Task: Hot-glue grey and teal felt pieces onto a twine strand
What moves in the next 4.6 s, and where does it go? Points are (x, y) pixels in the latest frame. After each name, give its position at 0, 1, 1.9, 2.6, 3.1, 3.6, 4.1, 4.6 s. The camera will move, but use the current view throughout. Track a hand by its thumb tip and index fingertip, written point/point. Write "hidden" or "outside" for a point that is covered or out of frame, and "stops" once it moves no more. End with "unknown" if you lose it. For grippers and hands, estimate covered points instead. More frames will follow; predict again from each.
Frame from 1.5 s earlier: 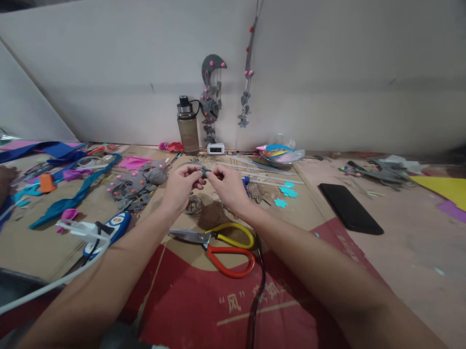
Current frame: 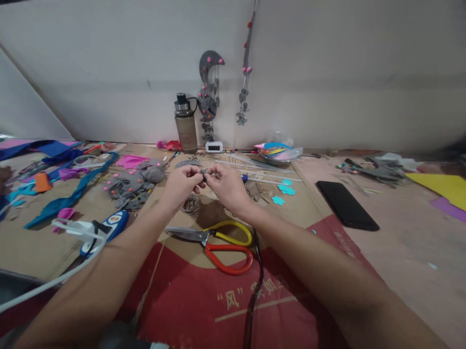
grey and teal felt flower on twine: (205, 174) (205, 173) (206, 174) (170, 157) (175, 155) (185, 157) (186, 159) (188, 159)
blue hot glue gun: (245, 177) (245, 177) (245, 177) (245, 177) (234, 178) (238, 160) (221, 161) (218, 164)
left hand: (205, 176)/(203, 178) (205, 175)/(203, 176) (207, 177)/(206, 179) (170, 160)/(170, 163) (175, 158)/(173, 160) (183, 161)/(181, 163) (185, 162)/(183, 164) (189, 162)/(187, 164)
right hand: (206, 175)/(206, 177) (207, 177)/(209, 173) (210, 174)/(210, 170) (216, 154)/(217, 160) (230, 177)/(238, 177) (235, 176)/(234, 174) (215, 176)/(215, 173) (214, 177)/(215, 178)

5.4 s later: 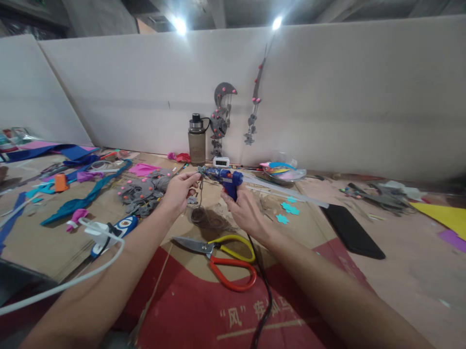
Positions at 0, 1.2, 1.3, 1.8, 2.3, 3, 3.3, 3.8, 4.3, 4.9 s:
grey and teal felt flower on twine: (201, 172) (197, 173) (201, 173) (213, 180) (217, 183) (220, 185) (219, 186) (218, 188) (222, 189) (220, 191)
blue hot glue gun: (229, 179) (236, 191) (237, 191) (245, 194) stops
left hand: (202, 175)/(200, 177) (199, 176)/(194, 177) (201, 177)/(197, 178) (213, 182)/(209, 182) (218, 187)/(213, 187) (224, 188)/(220, 188) (223, 188)/(220, 190) (217, 189)/(216, 192) (221, 191)/(222, 189) (203, 181)/(201, 187)
right hand: (223, 191)/(224, 195) (234, 199)/(239, 202) (235, 198)/(243, 202) (216, 192)/(226, 182) (222, 187)/(223, 189) (225, 184)/(226, 191) (223, 184)/(225, 193) (222, 187)/(223, 192) (226, 186)/(226, 192) (223, 191)/(222, 195)

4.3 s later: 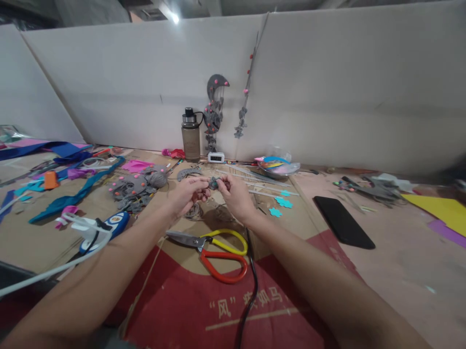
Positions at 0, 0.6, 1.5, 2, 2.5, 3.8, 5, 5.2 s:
grey and teal felt flower on twine: (213, 183) (212, 186) (208, 192) (208, 194) (210, 194) (211, 194) (205, 194) (202, 191)
left hand: (211, 185)/(213, 183) (195, 176)/(193, 182) (190, 177)/(186, 187) (198, 188)/(202, 188) (201, 186)/(205, 185) (212, 194)/(209, 197) (203, 197)/(205, 196) (203, 194)/(203, 195)
right hand: (217, 180)/(218, 186) (215, 185)/(215, 190) (212, 191)/(212, 191) (211, 194)/(212, 194) (214, 193)/(213, 193) (213, 191)/(214, 197) (211, 198)/(209, 193) (210, 199)/(209, 200)

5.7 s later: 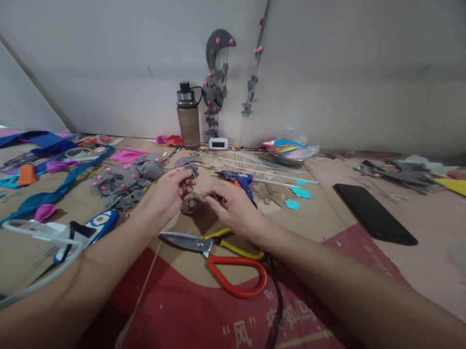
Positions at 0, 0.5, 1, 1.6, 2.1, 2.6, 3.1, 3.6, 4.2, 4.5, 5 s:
grey and teal felt flower on twine: (192, 172) (193, 168) (192, 169) (191, 165) (191, 166) (190, 166) (190, 166) (198, 171) (208, 177) (209, 180) (211, 180)
blue hot glue gun: (241, 180) (238, 180) (242, 155) (226, 164) (224, 168) (224, 169) (234, 161) (232, 180) hidden hidden hidden
left hand: (194, 172)/(189, 175) (194, 170)/(192, 172) (192, 170)/(190, 172) (190, 168)/(187, 171) (192, 170)/(188, 171) (191, 170)/(187, 171) (190, 170)/(183, 169) (201, 175)/(196, 174) (209, 181)/(205, 181) (213, 182)/(210, 180) (214, 181)/(210, 182)
right hand: (207, 198)/(206, 202) (236, 189)/(247, 185) (238, 176)/(237, 165) (222, 180)/(220, 168) (222, 183)/(218, 169) (221, 185)/(218, 172) (229, 177)/(228, 171) (233, 181)/(239, 180) (213, 185)/(216, 182) (217, 181)/(218, 184) (216, 182)/(217, 188)

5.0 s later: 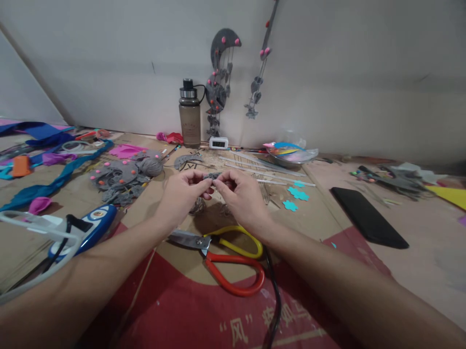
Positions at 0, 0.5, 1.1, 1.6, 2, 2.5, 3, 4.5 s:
grey and teal felt flower on twine: (212, 178) (214, 178) (217, 183) (210, 181) (205, 180) (171, 154) (166, 152) (180, 160)
blue hot glue gun: hidden hidden (233, 181) (233, 181) (233, 181) (233, 181) (233, 181) (231, 160)
left hand: (214, 179)/(211, 180) (214, 181)/(211, 182) (213, 190)/(218, 185) (207, 184)/(208, 184) (209, 182)/(207, 182) (172, 156)/(168, 157) (164, 155)/(163, 155) (180, 159)/(175, 161)
right hand: (216, 180)/(217, 187) (217, 181)/(222, 188) (222, 185)/(222, 187) (218, 188)/(217, 183) (214, 190)/(213, 193) (203, 199)/(199, 201) (203, 220)/(207, 229) (224, 179)/(225, 172)

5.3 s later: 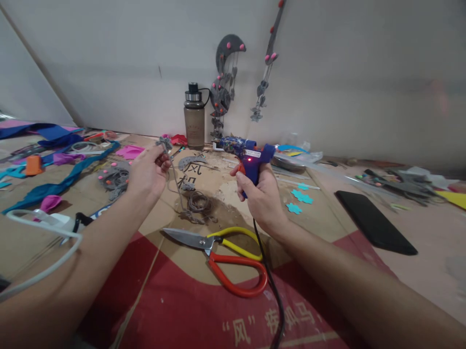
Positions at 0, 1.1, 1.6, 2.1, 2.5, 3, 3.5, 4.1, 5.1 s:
grey and teal felt flower on twine: (165, 145) (174, 151) (192, 163) (195, 167) (195, 166) (195, 164) (199, 165) (212, 174) (218, 175)
blue hot glue gun: (250, 157) (245, 161) (229, 170) (229, 172) (229, 172) (230, 170) (233, 178) (246, 180) hidden
left hand: (163, 147)/(159, 147) (174, 154)/(169, 155) (193, 165)/(189, 166) (197, 166)/(193, 168) (198, 166)/(193, 167) (197, 166)/(191, 167) (199, 170)/(195, 170) (213, 180)/(207, 177) (222, 181)/(217, 180)
right hand: (240, 172)/(241, 167) (234, 177)/(234, 170) (224, 187)/(224, 177) (223, 188)/(223, 175) (224, 188)/(223, 176) (224, 186)/(223, 174) (232, 186)/(240, 191) (210, 184)/(220, 176) (222, 179)/(223, 186)

